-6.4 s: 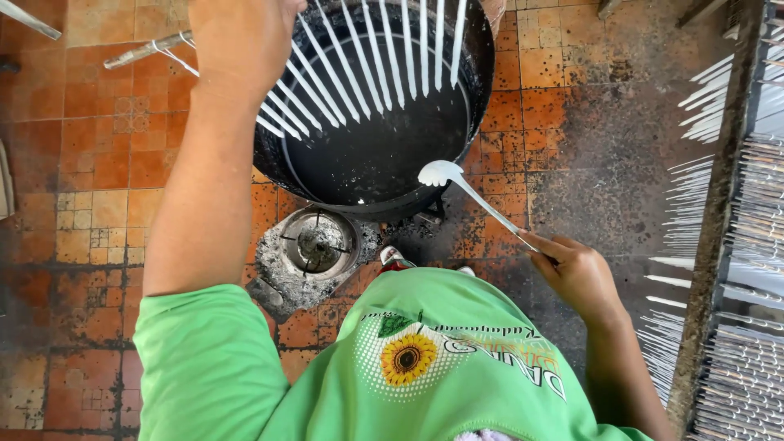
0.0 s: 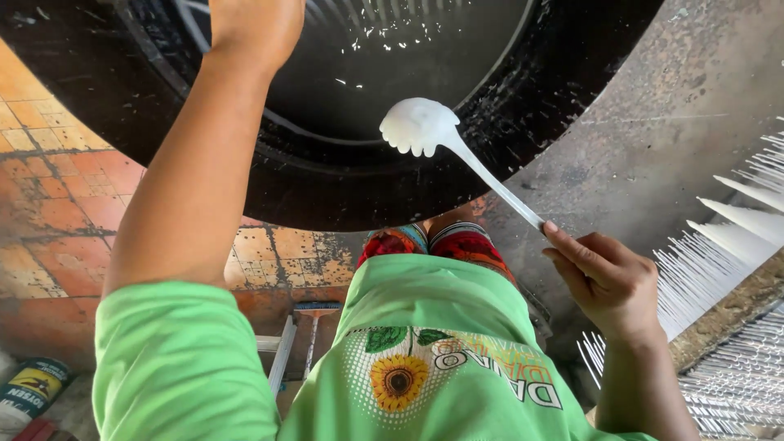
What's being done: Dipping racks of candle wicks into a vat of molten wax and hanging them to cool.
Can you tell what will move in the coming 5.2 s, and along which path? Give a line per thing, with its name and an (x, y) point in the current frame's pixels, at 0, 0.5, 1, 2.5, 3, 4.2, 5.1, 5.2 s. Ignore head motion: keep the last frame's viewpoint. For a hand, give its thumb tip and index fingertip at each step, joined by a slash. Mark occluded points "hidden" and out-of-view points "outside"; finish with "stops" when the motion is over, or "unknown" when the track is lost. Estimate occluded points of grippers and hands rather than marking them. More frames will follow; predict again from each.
white wax-coated ladle: (463, 153) (463, 149) (472, 155) (467, 333) (481, 334) (469, 332) (543, 284) (563, 268)
right hand: (550, 248)/(551, 231) (549, 243)/(553, 223) (564, 263)/(568, 247) (616, 413)/(618, 399) (624, 418)/(625, 392) (613, 402)/(604, 385) (661, 388)/(659, 362) (677, 379)/(677, 354)

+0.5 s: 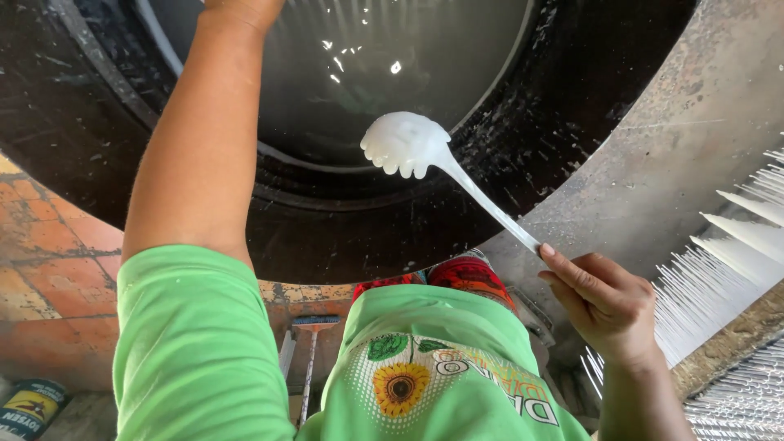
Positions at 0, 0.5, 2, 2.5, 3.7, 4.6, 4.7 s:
white wax-coated ladle: (453, 172) (461, 182) (455, 399) (471, 398) (458, 389) (538, 337) (559, 319)
right hand: (546, 270)/(549, 251) (562, 294)/(566, 280) outside outside outside/(607, 440) (669, 440)/(667, 416) (686, 430)/(686, 406)

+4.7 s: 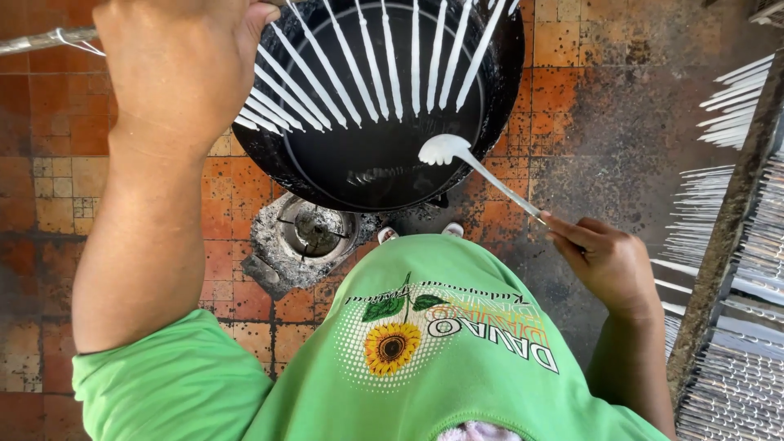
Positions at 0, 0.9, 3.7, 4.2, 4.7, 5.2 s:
white wax-coated ladle: (478, 168) (478, 187) (498, 226) (461, 287) (467, 373) outside
wooden rod of white candles: (343, 61) (371, 106) hidden (328, 150) (308, 173) (375, 171)
left hand: (273, 15)/(242, 6) (355, 106)/(346, 104) unknown
right hand: (555, 236)/(547, 216) (548, 251)/(538, 233) (586, 296)/(579, 283) (528, 374)/(527, 353) outside outside

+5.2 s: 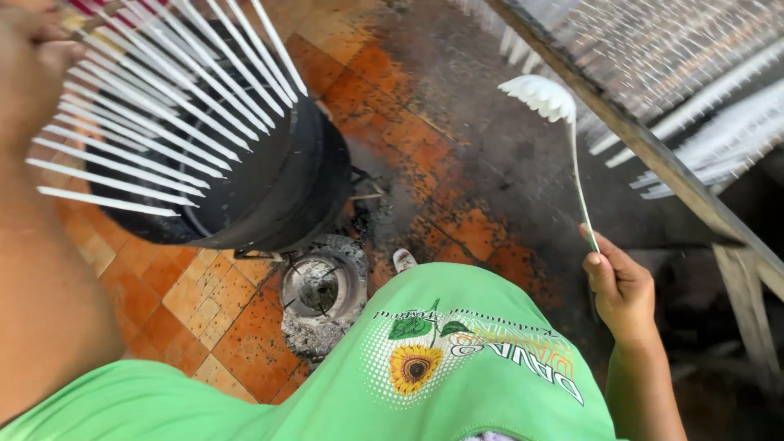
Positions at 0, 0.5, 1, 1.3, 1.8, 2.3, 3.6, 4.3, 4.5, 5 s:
white wax-coated ladle: (572, 141) outside outside outside outside outside outside outside outside outside
wooden rod of white candles: (159, 104) (382, 70) (583, 40) (664, 40) (728, 53) outside (757, 72) (735, 83) (751, 80) (738, 80)
right hand: (593, 255)/(588, 230) outside outside outside outside outside outside outside outside outside

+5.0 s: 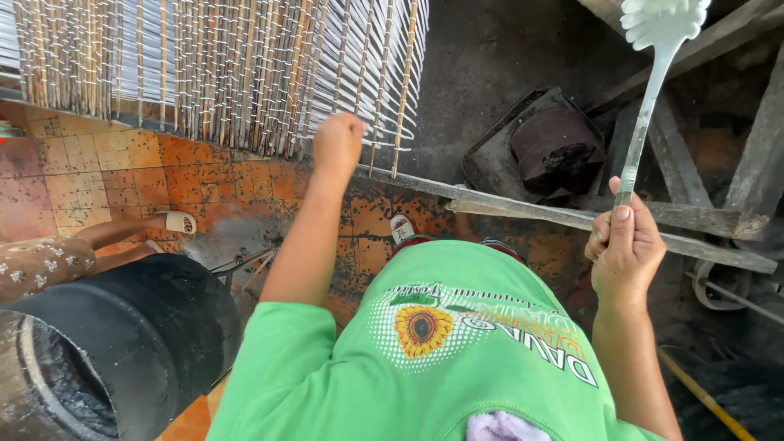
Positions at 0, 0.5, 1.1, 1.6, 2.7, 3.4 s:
white wax-coated ladle: (653, 88) (642, 76) outside outside outside outside
wooden rod of thin white candles: (382, 74) (386, 57) (307, 100) (75, 354) outside outside
left hand: (358, 122)/(362, 143) (377, 148)/(371, 146) (237, 225)/(231, 220) outside outside outside
right hand: (626, 206)/(616, 181) (628, 209)/(612, 183) (565, 119)/(573, 60) outside/(74, 191) outside outside

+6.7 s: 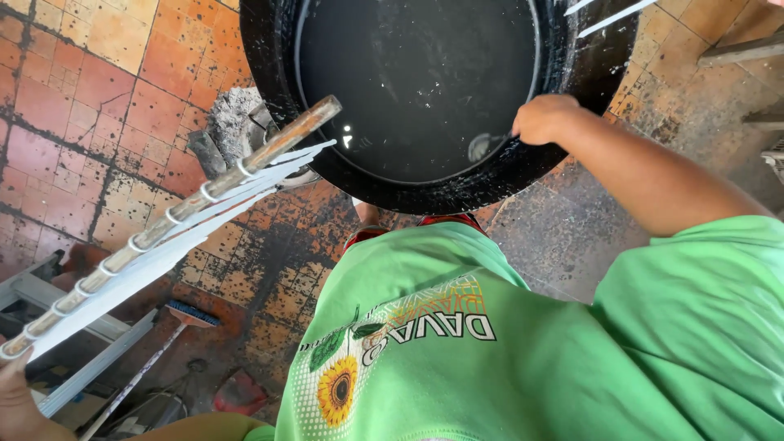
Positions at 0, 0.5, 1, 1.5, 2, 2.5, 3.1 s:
white wax-coated ladle: (492, 143) (425, 27) (454, 155) (358, 63) (402, 155) (458, 215) (476, 244)
wooden rod of thin white candles: hidden (180, 240) (176, 241) (142, 251) (154, 185) (313, 142) (439, 121)
right hand: (528, 128)/(512, 135) (466, 61)/(453, 52) (486, 144)/(476, 145) (396, 92)/(387, 84) (437, 238)/(437, 214) (469, 302)/(474, 283) (477, 340)/(484, 325)

